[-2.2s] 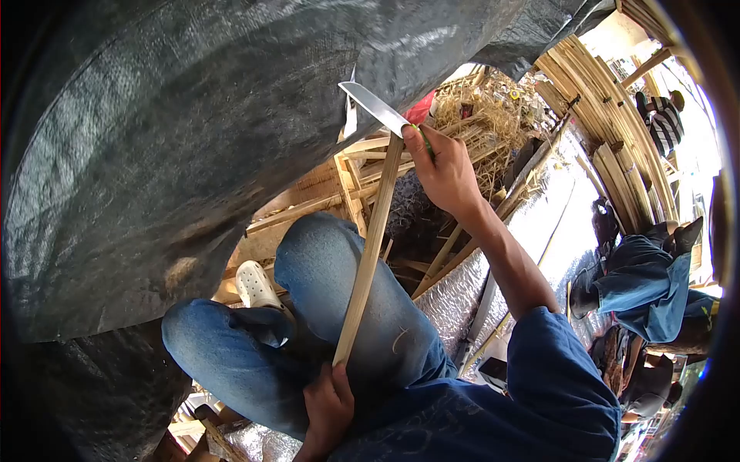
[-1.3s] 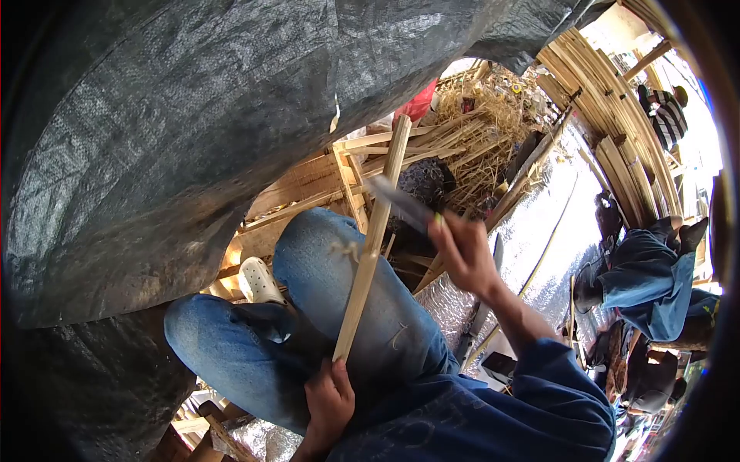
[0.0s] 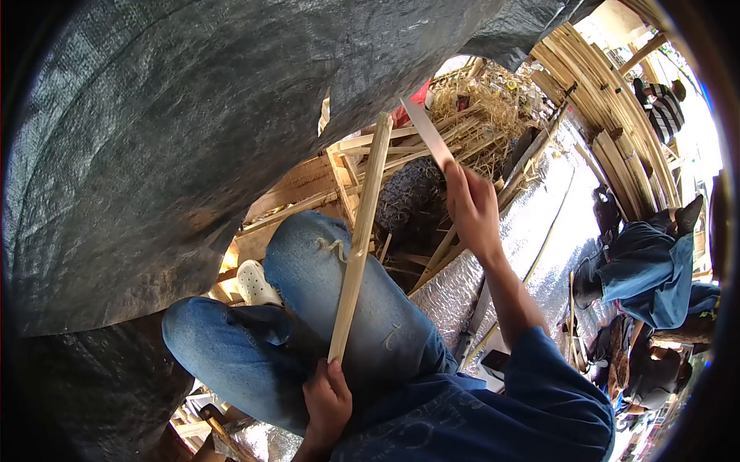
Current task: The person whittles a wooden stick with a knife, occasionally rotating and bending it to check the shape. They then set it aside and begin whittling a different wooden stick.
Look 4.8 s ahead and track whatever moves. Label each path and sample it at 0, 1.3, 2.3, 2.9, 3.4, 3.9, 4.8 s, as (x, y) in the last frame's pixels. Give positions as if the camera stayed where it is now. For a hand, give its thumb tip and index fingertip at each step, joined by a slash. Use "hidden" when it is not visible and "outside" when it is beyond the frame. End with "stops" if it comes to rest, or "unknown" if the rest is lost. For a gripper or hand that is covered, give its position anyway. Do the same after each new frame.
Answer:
green-handled knife: (436, 146) (336, 275) (370, 162) (353, 203) (359, 220) (354, 224) (402, 125)
long flat bamboo stick: (357, 256) (361, 256) (365, 264) (364, 264) (365, 266) (367, 270) (374, 273)
right hand: (450, 165)/(445, 187) (371, 278)/(386, 281) (389, 171)/(398, 181) (379, 211)/(399, 223) (379, 225)/(401, 238) (375, 228)/(396, 241) (416, 137)/(425, 156)

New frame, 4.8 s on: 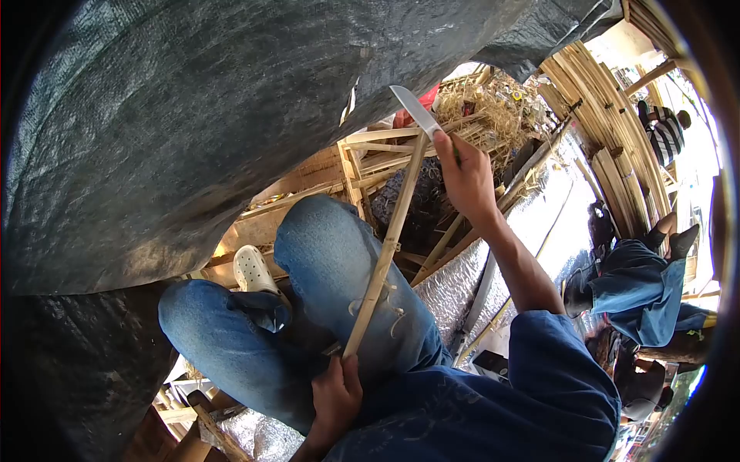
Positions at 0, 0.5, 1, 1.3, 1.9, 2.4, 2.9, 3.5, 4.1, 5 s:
green-handled knife: (425, 121) (430, 127) (388, 228) (425, 144) (475, 221) (397, 292) (504, 136) (423, 223) (424, 236) (468, 159)
long flat bamboo stick: (383, 263) (385, 257) (381, 257) (381, 258) (397, 240) (415, 247) (413, 235) (417, 238) stops
left hand: (352, 356)/(350, 363) (353, 357)/(353, 363) (354, 355)/(354, 363) (355, 355)/(356, 364) (377, 305)/(377, 302) (397, 306)/(402, 303) (395, 304)/(400, 301) (400, 304)/(403, 301) (401, 306)/(404, 300) (396, 309)/(403, 304)
right hand: (438, 134)/(443, 153) (450, 137)/(455, 160) (406, 231)/(420, 245) (443, 158)/(448, 179) (465, 263)/(463, 248) (415, 294)/(413, 272) (496, 143)/(491, 141) (448, 225)/(443, 227) (457, 218)/(456, 217) (466, 174)/(454, 179)

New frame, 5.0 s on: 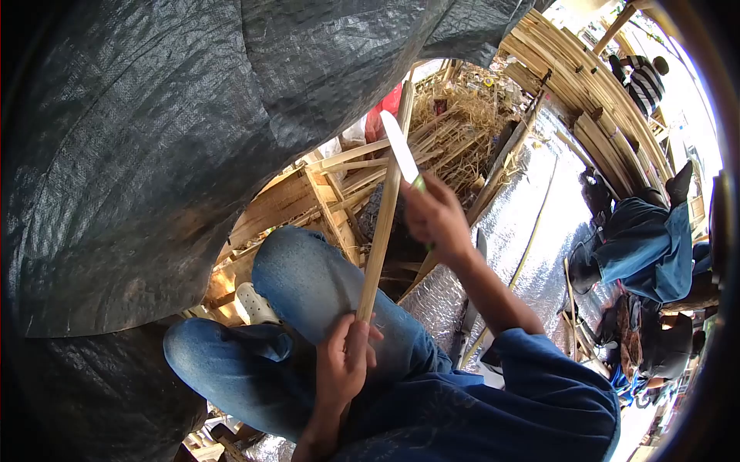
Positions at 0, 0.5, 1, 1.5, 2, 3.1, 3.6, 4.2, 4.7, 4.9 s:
green-handled knife: (407, 165) (410, 127) (347, 253) (333, 278) (342, 274) (371, 235) (318, 285) (375, 235) (303, 295) (332, 253)
long flat bamboo stick: (376, 256) (317, 295) (292, 317) (306, 288) (312, 295) (316, 325) (291, 307) (331, 327) (284, 313) (295, 326)
left hand: (363, 323)/(373, 317) (274, 362)/(278, 373) (276, 343)/(274, 355) (294, 316)/(288, 329) (308, 319)/(302, 329) (286, 432)/(280, 425) (289, 332)/(282, 346) (287, 421)/(285, 420) (277, 343)/(272, 351) (268, 404)/(258, 407)
right hand: (406, 181)/(400, 187) (405, 145)/(403, 152) (356, 270)/(348, 251) (354, 283)/(347, 269) (361, 268)/(370, 261) (390, 249)/(388, 239) (340, 288)/(336, 279) (395, 251)/(396, 243) (326, 300)/(324, 289) (355, 267)/(352, 259)

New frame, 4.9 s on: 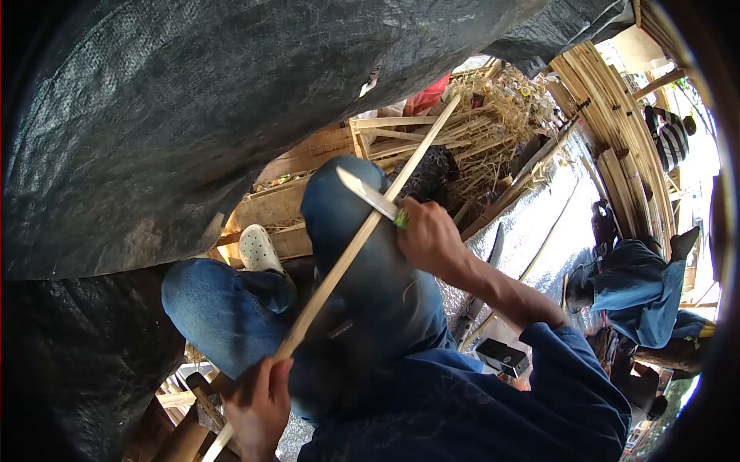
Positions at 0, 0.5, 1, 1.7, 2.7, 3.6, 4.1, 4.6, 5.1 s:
green-handled knife: (384, 206) (442, 195) (467, 201) (377, 233) (380, 228) (392, 229) (392, 225) (388, 229) (383, 230)
long flat bamboo stick: (335, 274) (342, 331) (306, 311) (348, 253) (355, 256) (360, 267) (365, 254) (365, 257) (367, 240)
left hand: (286, 361)/(272, 363) (254, 442)/(255, 438) (244, 442)/(248, 439) (327, 283)/(322, 299) (341, 295)/(336, 307) (344, 302)/(339, 313) (356, 280)/(351, 287) (347, 306)/(343, 311) (351, 280)/(345, 287)
right hand: (406, 225)/(403, 216) (453, 214)/(452, 210) (465, 207)/(463, 223) (401, 241)/(388, 229) (406, 229)/(407, 221) (420, 221)/(423, 217) (412, 237)/(410, 221) (412, 224)/(417, 219) (401, 240)/(397, 222)

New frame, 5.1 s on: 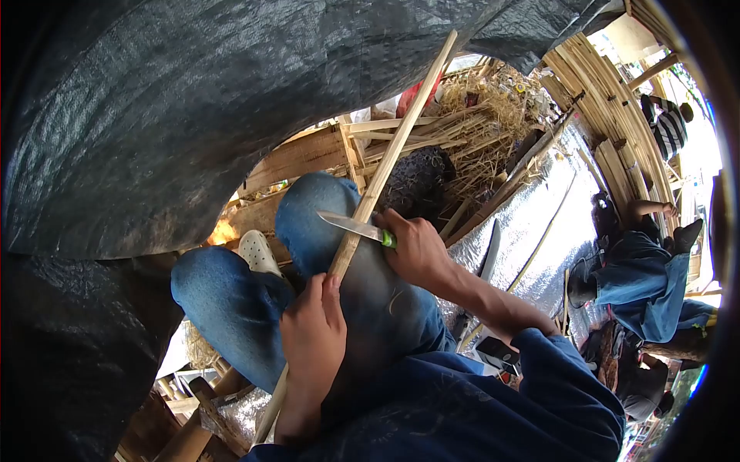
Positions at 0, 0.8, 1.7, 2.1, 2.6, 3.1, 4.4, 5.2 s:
green-handled knife: (370, 231) (423, 82) (355, 222) (368, 196) (363, 248) (403, 198) (448, 110) (404, 149)
long flat bamboo stick: (350, 240) (347, 234) (346, 241) (347, 245) (364, 241) (375, 239) (378, 233) (361, 259)
left hand: (335, 280)/(331, 287) (317, 298)/(312, 318) (323, 297)/(316, 316) (323, 300)/(316, 319) (343, 288)/(336, 308) (363, 272)/(351, 297) (360, 278)/(347, 303) (318, 365)/(319, 371)
right hand: (388, 240)/(384, 222) (436, 92)/(438, 112) (378, 227)/(396, 242) (388, 207)/(403, 222) (392, 266)/(398, 256) (421, 209)/(424, 212) (461, 126)/(460, 136) (411, 160)/(419, 166)

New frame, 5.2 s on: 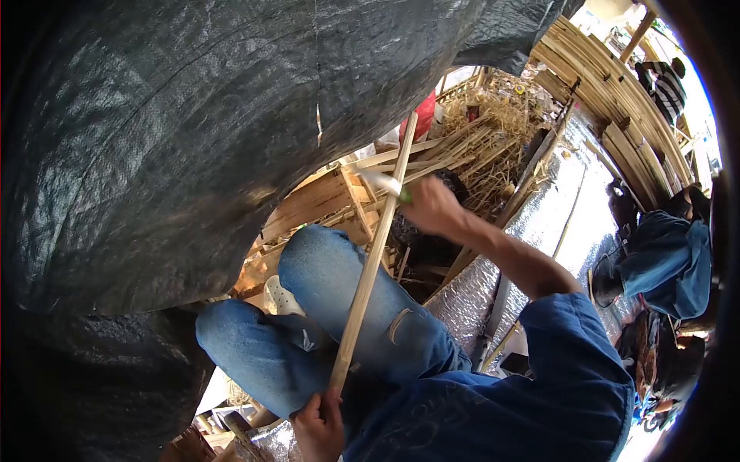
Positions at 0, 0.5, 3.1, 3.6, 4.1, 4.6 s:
green-handled knife: (393, 188) (424, 157) hidden (465, 139) (462, 133) (452, 134)
long flat bamboo stick: (361, 298) (361, 297) hidden (356, 281) (310, 311) (317, 304)
right hand: (401, 198)/(410, 201) (423, 170)/(431, 182) unknown

